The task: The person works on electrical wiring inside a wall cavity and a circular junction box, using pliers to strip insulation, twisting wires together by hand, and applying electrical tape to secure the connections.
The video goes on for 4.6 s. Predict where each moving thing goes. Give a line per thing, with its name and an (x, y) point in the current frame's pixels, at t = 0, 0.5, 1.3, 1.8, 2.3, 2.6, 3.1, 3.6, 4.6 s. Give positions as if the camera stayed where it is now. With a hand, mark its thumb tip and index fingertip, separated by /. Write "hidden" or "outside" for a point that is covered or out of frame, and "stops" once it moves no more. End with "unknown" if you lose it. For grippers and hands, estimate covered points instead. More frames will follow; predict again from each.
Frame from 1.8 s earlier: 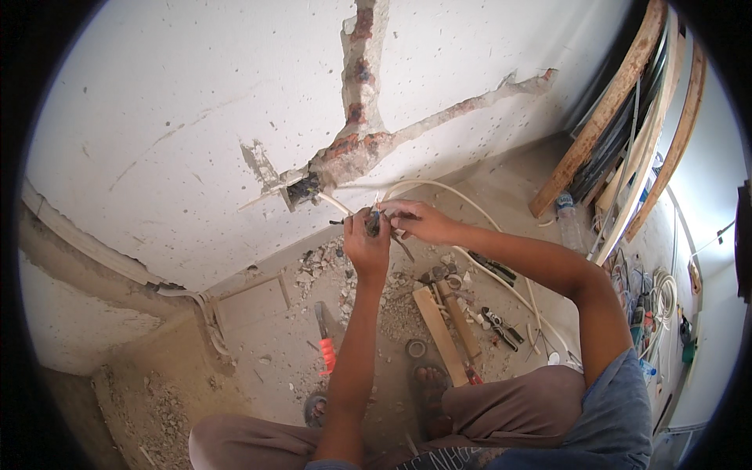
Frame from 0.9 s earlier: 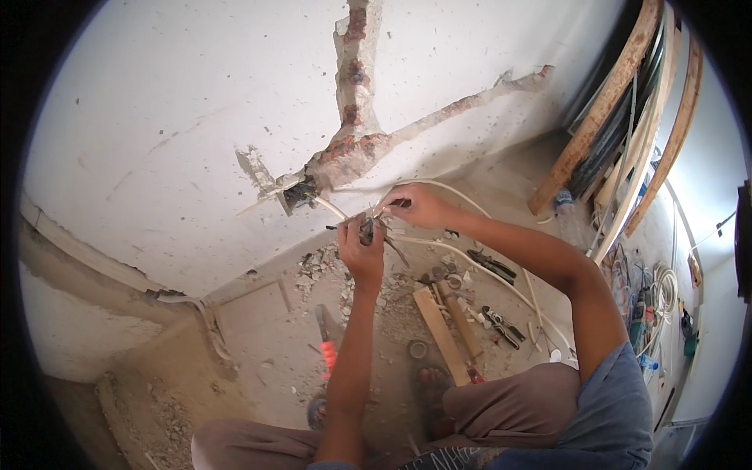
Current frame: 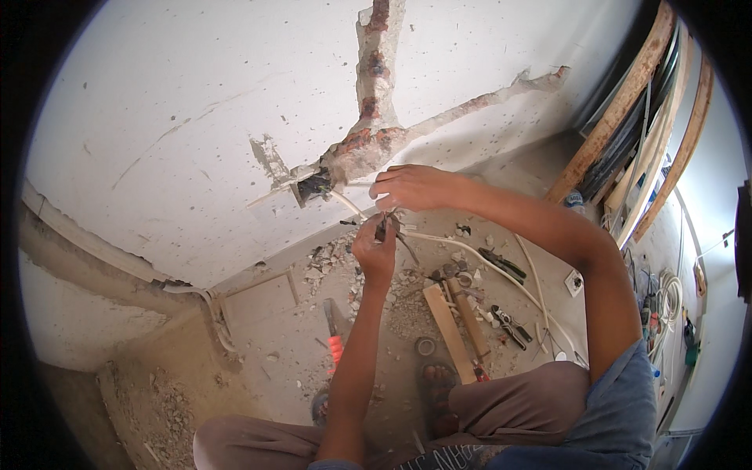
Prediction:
green and black pliers: (502, 263) (502, 263) (502, 263) (502, 263) (502, 263) (502, 263) (502, 263) (499, 270) (504, 216)
right hand: (391, 206)/(390, 205) (380, 211)/(376, 212) (389, 207)/(383, 215) (398, 222)/(392, 217) (397, 216)/(400, 210) (395, 217)/(401, 209) (502, 279)/(505, 263) (504, 270)/(507, 267) (533, 225)/(527, 214)

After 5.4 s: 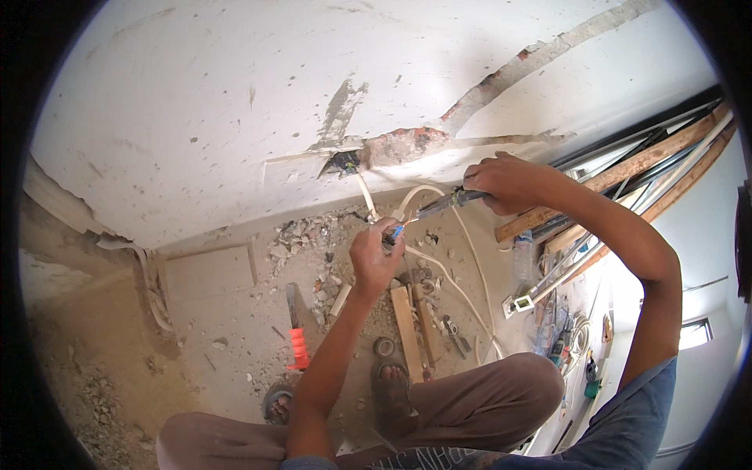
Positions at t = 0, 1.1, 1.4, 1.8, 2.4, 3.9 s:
circular junction box with wires: (391, 235) (382, 239) (379, 238) (383, 237) (389, 227) (388, 214)
green and black pliers: (452, 200) (423, 209) (431, 234) (470, 251) (485, 245) (493, 254)
left hand: (400, 235)/(392, 220) (395, 240)/(391, 228) (384, 247)/(389, 234) (385, 242)/(387, 232) (395, 227)/(392, 217) (390, 212)/(390, 193)
right hand: (490, 200)/(482, 194) (463, 219)/(463, 207) (453, 259)/(463, 257) (466, 283)/(458, 262) (454, 258)/(447, 232) (453, 260)/(439, 253)

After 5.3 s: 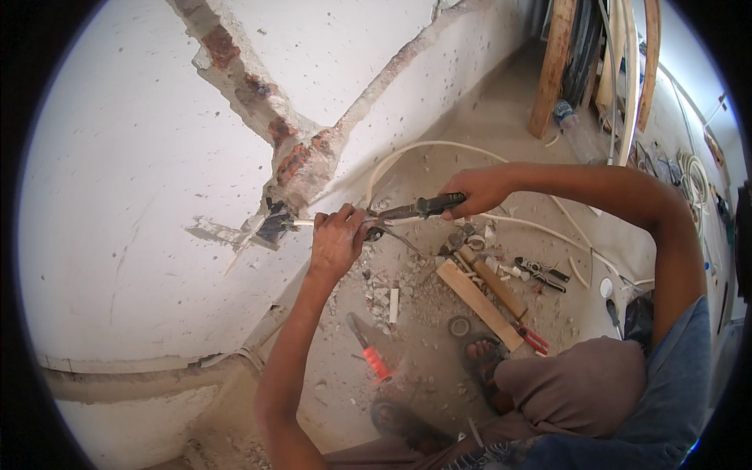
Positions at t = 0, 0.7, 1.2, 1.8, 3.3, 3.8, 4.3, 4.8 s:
circular junction box with wires: (368, 227) (369, 224) (371, 216) (368, 222) (366, 215) (366, 219) (368, 215) (369, 209)
green and black pliers: (423, 208) (415, 197) (409, 180) (420, 213) (368, 174) (422, 224) (418, 200) (415, 191)
left hand: (363, 226)/(364, 218) (365, 222)/(361, 216) (376, 212)/(351, 219) (370, 221)/(355, 214) (370, 200)/(349, 213) (373, 208)/(353, 210) (373, 201)/(355, 210) (375, 197)/(355, 204)
right hand: (446, 219)/(452, 214) (453, 207)/(429, 178) (445, 178)/(419, 155) (448, 233)/(449, 232) (385, 148)/(362, 146) (446, 246)/(440, 249) (456, 226)/(444, 203) (452, 199)/(439, 177)

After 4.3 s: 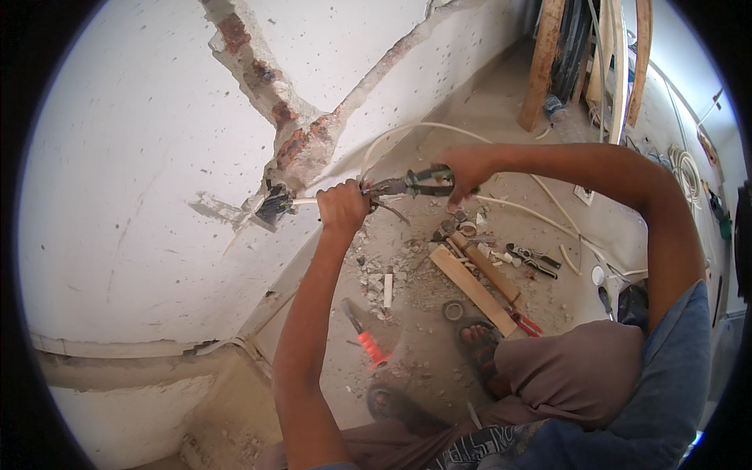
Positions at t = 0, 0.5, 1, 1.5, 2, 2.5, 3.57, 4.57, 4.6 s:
green and black pliers: (414, 183) (409, 175) (420, 190) (472, 209) (472, 214) (462, 195) (495, 244) (549, 244) (549, 244)
left hand: (369, 186)/(352, 196) (372, 182)/(352, 189) (374, 187)/(355, 193) (348, 204)/(340, 175) (364, 183)/(349, 195) (358, 190)/(355, 184) (356, 255)/(341, 262) (368, 300)/(364, 298) (369, 300)/(364, 298)
right hand: (449, 207)/(438, 187) (445, 182)/(433, 162) (446, 205)/(443, 208) (494, 239)/(474, 226) (484, 248)/(467, 232) (470, 218)/(461, 218) (514, 262)/(515, 251) (581, 283)/(585, 271) (573, 284)/(577, 269)

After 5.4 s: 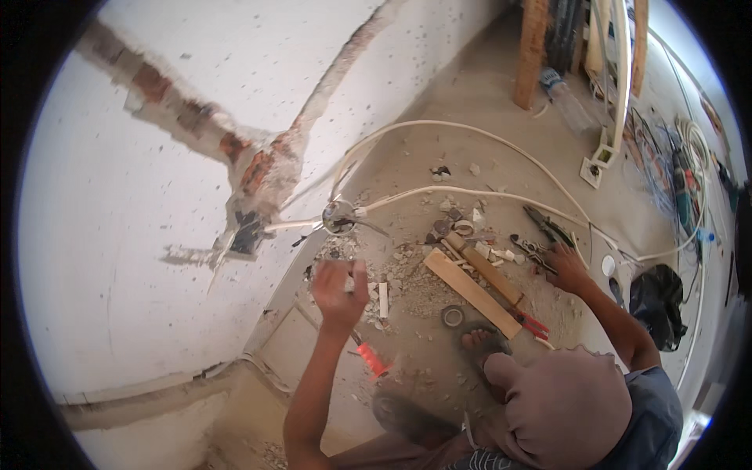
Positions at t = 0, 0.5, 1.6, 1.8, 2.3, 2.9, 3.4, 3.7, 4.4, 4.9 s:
black and white wire stripper: (532, 253) (529, 221) (354, 187) (350, 190) (346, 191) (351, 194) (349, 200) (467, 199) (539, 258) (539, 258)
roll of black electrical tape: (452, 316) (452, 316) (452, 316) (452, 316) (452, 316) (452, 316) (452, 316) (452, 316) (452, 316) (442, 298)
left hand: (356, 263)/(352, 265) (330, 196)/(323, 203) (327, 211)/(329, 200) (324, 212)/(329, 200) (325, 213)/(330, 200) (330, 216)/(332, 204) (303, 243)/(306, 234) (299, 263)/(313, 259) (354, 275)/(363, 281) (424, 292)/(431, 285)
right hand: (545, 273)/(548, 256) (531, 246)/(530, 247) (407, 181)/(375, 174) (400, 181)/(370, 174) (394, 178)/(368, 164) (393, 193)/(368, 166) (385, 196)/(371, 175) (481, 218)/(483, 192) (464, 312)/(458, 309) (460, 309)/(454, 301)

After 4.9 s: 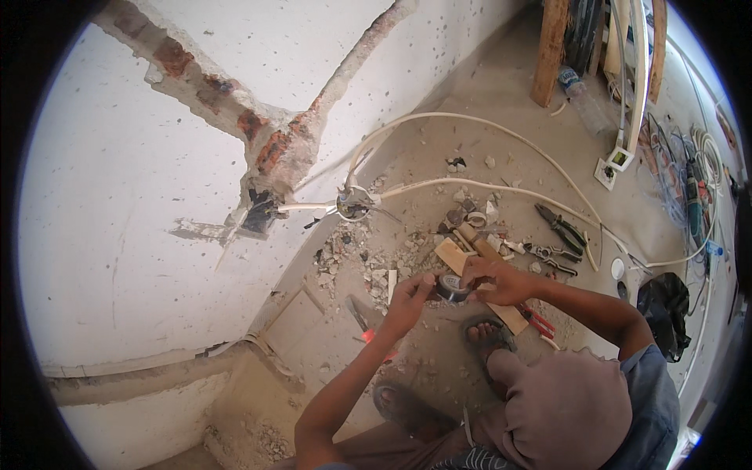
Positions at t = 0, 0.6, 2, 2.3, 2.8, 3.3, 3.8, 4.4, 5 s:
roll of black electrical tape: (452, 288) (436, 272) (379, 215) (354, 161) (357, 198) (360, 201) (364, 201) (368, 202) (369, 195)
left hand: (436, 280)/(442, 273) (410, 262)/(415, 264) (345, 219)/(347, 217) (318, 167)/(315, 170) (321, 200)/(319, 197) (340, 212)/(339, 207) (344, 200)/(339, 195) (343, 199)/(342, 194) (348, 195)/(346, 191)
right hand: (470, 300)/(464, 291) (453, 291)/(452, 270) (371, 240)/(384, 223) (354, 184)/(351, 161) (365, 216)/(351, 190) (371, 216)/(351, 192) (369, 217)/(356, 194) (382, 183)/(380, 178) (377, 213)/(370, 195)

